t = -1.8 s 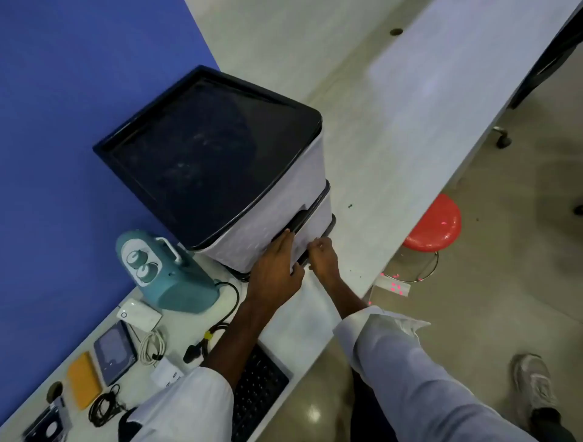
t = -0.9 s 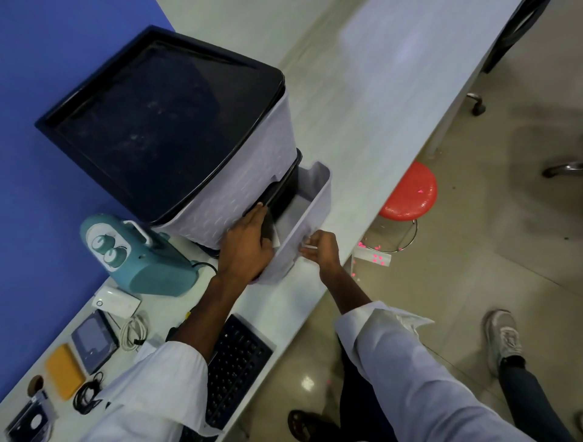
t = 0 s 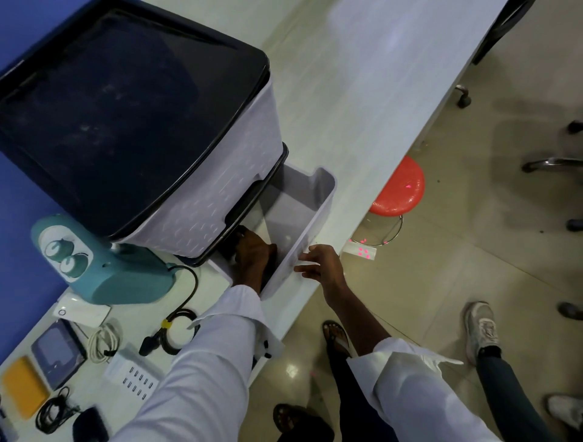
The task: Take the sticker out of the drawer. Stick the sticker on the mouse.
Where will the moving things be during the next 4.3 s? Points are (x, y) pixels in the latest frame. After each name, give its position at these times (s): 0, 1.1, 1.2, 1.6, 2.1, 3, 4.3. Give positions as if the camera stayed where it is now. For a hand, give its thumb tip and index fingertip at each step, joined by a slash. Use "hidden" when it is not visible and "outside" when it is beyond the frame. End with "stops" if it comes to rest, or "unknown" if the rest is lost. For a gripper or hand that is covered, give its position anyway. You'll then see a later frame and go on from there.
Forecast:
light grey plastic drawer: (282, 228) (286, 226) (287, 226) (287, 227) (286, 230) (259, 228) (183, 259)
white sheet of pink stickers: (257, 223) (268, 219) (268, 219) (270, 217) (271, 223) (135, 317) outside
left hand: (275, 247)/(238, 227) (280, 244)/(257, 224) (278, 244)/(258, 224) (269, 235)/(252, 211) (267, 236)/(275, 216) (175, 315)/(184, 301) (91, 438)/(77, 433)
right hand: (315, 257)/(309, 252) (306, 257)/(300, 258) (305, 257)/(300, 257) (304, 256)/(301, 256) (297, 253)/(307, 249) (242, 253)/(253, 240) (104, 415)/(106, 409)

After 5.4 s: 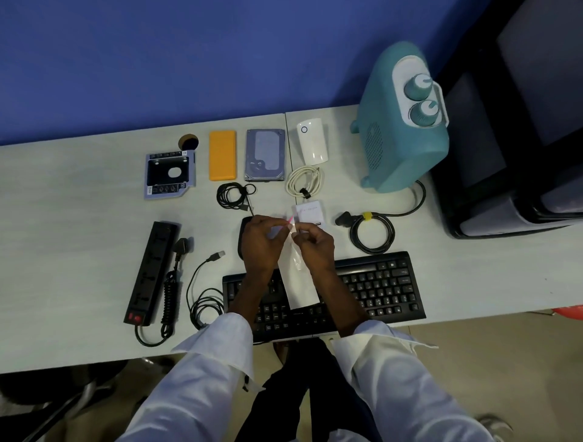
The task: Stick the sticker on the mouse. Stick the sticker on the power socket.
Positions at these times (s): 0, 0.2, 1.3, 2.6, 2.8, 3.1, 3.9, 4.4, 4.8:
white sheet of pink stickers: (295, 264) (290, 263) (281, 247) (281, 247) (281, 247) (281, 247) (283, 252) (280, 266) (283, 268)
black computer mouse: (245, 235) (245, 235) (251, 227) (232, 229) (241, 227) (244, 231) stops
small pink sticker: (291, 221) (277, 221) (273, 223) (235, 222) hidden hidden hidden hidden hidden
left hand: (287, 225)/(286, 223) (276, 222)/(277, 220) (261, 237)/(237, 213) (227, 228)/(230, 214) (249, 234)/(223, 212) (262, 241)/(230, 219) (279, 256)/(265, 238) (279, 243)/(273, 231) (274, 235)/(274, 232)
right hand: (295, 238)/(294, 229) (298, 235)/(306, 228) (273, 227)/(271, 223) (238, 232)/(252, 214) (260, 239)/(266, 220) (282, 252)/(289, 234) (289, 253)/(298, 242) (283, 242)/(283, 248) (287, 246)/(283, 245)

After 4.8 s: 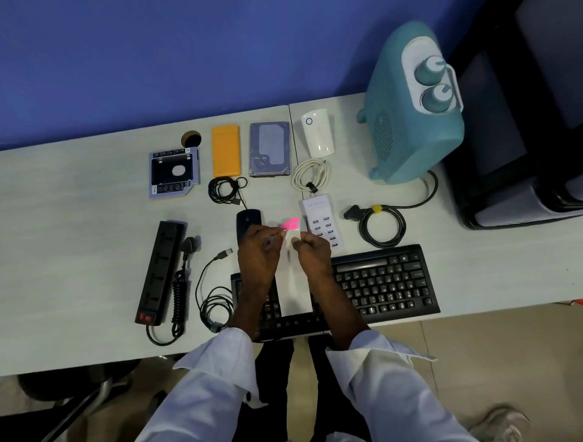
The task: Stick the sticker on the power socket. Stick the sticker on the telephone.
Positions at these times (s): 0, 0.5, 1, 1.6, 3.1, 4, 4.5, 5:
white sheet of pink stickers: (291, 266) (299, 270) (312, 259) (312, 259) (312, 259) (293, 267) (289, 272) (286, 264)
small pink sticker: (283, 227) (303, 234) (348, 220) (327, 209) hidden hidden hidden hidden
left hand: (281, 232)/(282, 228) (301, 236)/(301, 232) (339, 223)/(307, 199) (312, 219)/(320, 203) (347, 224)/(311, 192) (282, 251)/(275, 232) (278, 238)/(277, 230) (264, 238)/(266, 233)
right hand: (295, 242)/(291, 241) (309, 232)/(305, 230) (349, 221)/(350, 219) (332, 214)/(330, 212) (350, 231)/(352, 223) (286, 241)/(292, 245) (285, 245)/(284, 236) (286, 238)/(296, 230)

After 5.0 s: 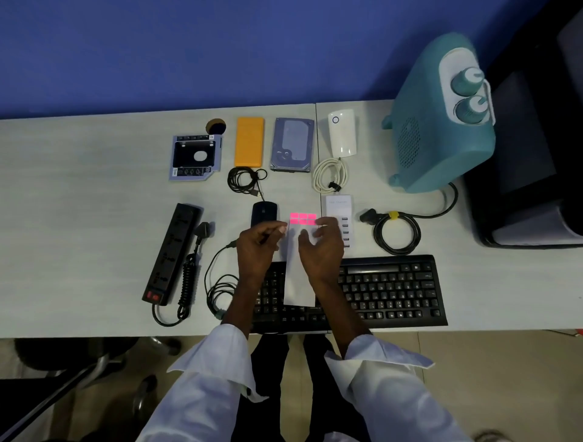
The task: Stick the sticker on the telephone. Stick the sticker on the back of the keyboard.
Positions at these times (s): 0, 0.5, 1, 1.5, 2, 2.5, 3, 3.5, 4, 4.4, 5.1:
small pink sticker: (283, 229) (256, 233) (217, 241) (184, 230) (183, 232) (177, 233) hidden hidden hidden hidden hidden
left hand: (281, 230)/(282, 226) (243, 240)/(236, 228) (196, 246)/(166, 237) (163, 233)/(193, 229) (168, 238)/(184, 236) (168, 235)/(184, 236) (179, 235)/(147, 218) (193, 238)/(152, 223) (292, 246)/(290, 230) (305, 246)/(301, 235) (303, 220)/(304, 212)
right hand: (302, 233)/(313, 226) (256, 235)/(255, 232) (220, 242)/(220, 242) (186, 231)/(187, 229) (182, 234)/(183, 231) (196, 236)/(212, 222) (218, 245)/(227, 233) (240, 242)/(249, 232) (305, 246)/(313, 235) (307, 235)/(319, 231) (308, 232)/(305, 225)

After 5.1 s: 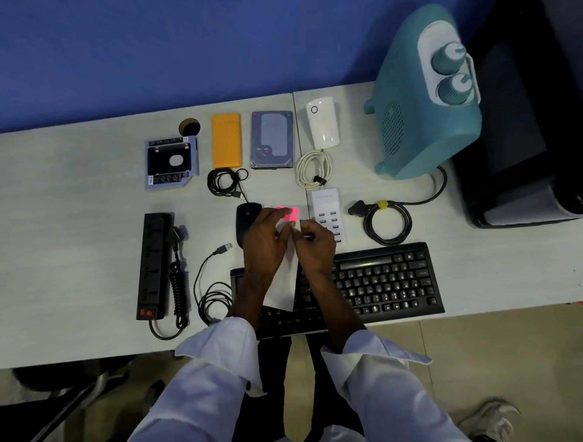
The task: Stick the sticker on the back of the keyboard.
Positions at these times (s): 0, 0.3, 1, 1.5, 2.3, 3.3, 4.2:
white sheet of pink stickers: (284, 260) (289, 258) (295, 239) stops
black keyboard: (336, 291) (336, 291) (336, 291) (337, 292) (338, 292) (338, 251) (336, 258)
small pink sticker: (291, 218) (293, 217) (306, 222) (349, 266) (368, 328) (359, 254) (356, 253)
left hand: (289, 220)/(289, 211) (293, 218)/(293, 214) (300, 222)/(303, 222) (343, 279)/(334, 255) (347, 338)/(357, 262) (335, 248)/(326, 247) (319, 281)/(321, 263)
right hand: (295, 231)/(292, 225) (300, 233)/(293, 226) (315, 222)/(309, 225) (352, 268)/(352, 267) (367, 334)/(366, 333) (351, 258)/(353, 257) (355, 251)/(353, 257)

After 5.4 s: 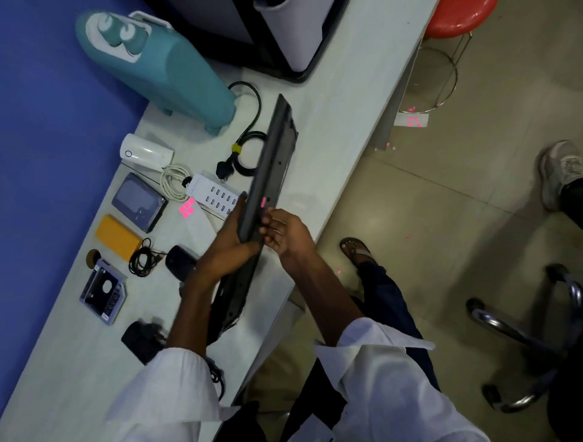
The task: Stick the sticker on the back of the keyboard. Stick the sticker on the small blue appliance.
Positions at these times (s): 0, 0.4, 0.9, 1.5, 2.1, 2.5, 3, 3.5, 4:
white sheet of pink stickers: (200, 232) (200, 232) (200, 232) (200, 232) (187, 231) (181, 228) (180, 236) stops
black keyboard: (257, 219) (290, 233) (295, 232) (291, 226) (299, 229) stops
left hand: (262, 244)/(250, 199) (295, 265)/(280, 213) (305, 268)/(285, 219) (259, 253)/(241, 232) (196, 236)/(174, 230) (171, 219)/(163, 215) (163, 219)/(161, 215) stops
right hand: (269, 215)/(266, 214) (309, 229)/(301, 230) (325, 236)/(319, 235) (264, 239)/(263, 233) (195, 232)/(203, 219) (178, 213)/(185, 217) (182, 216)/(181, 219) (177, 217)/(180, 218) (184, 216)/(189, 217)

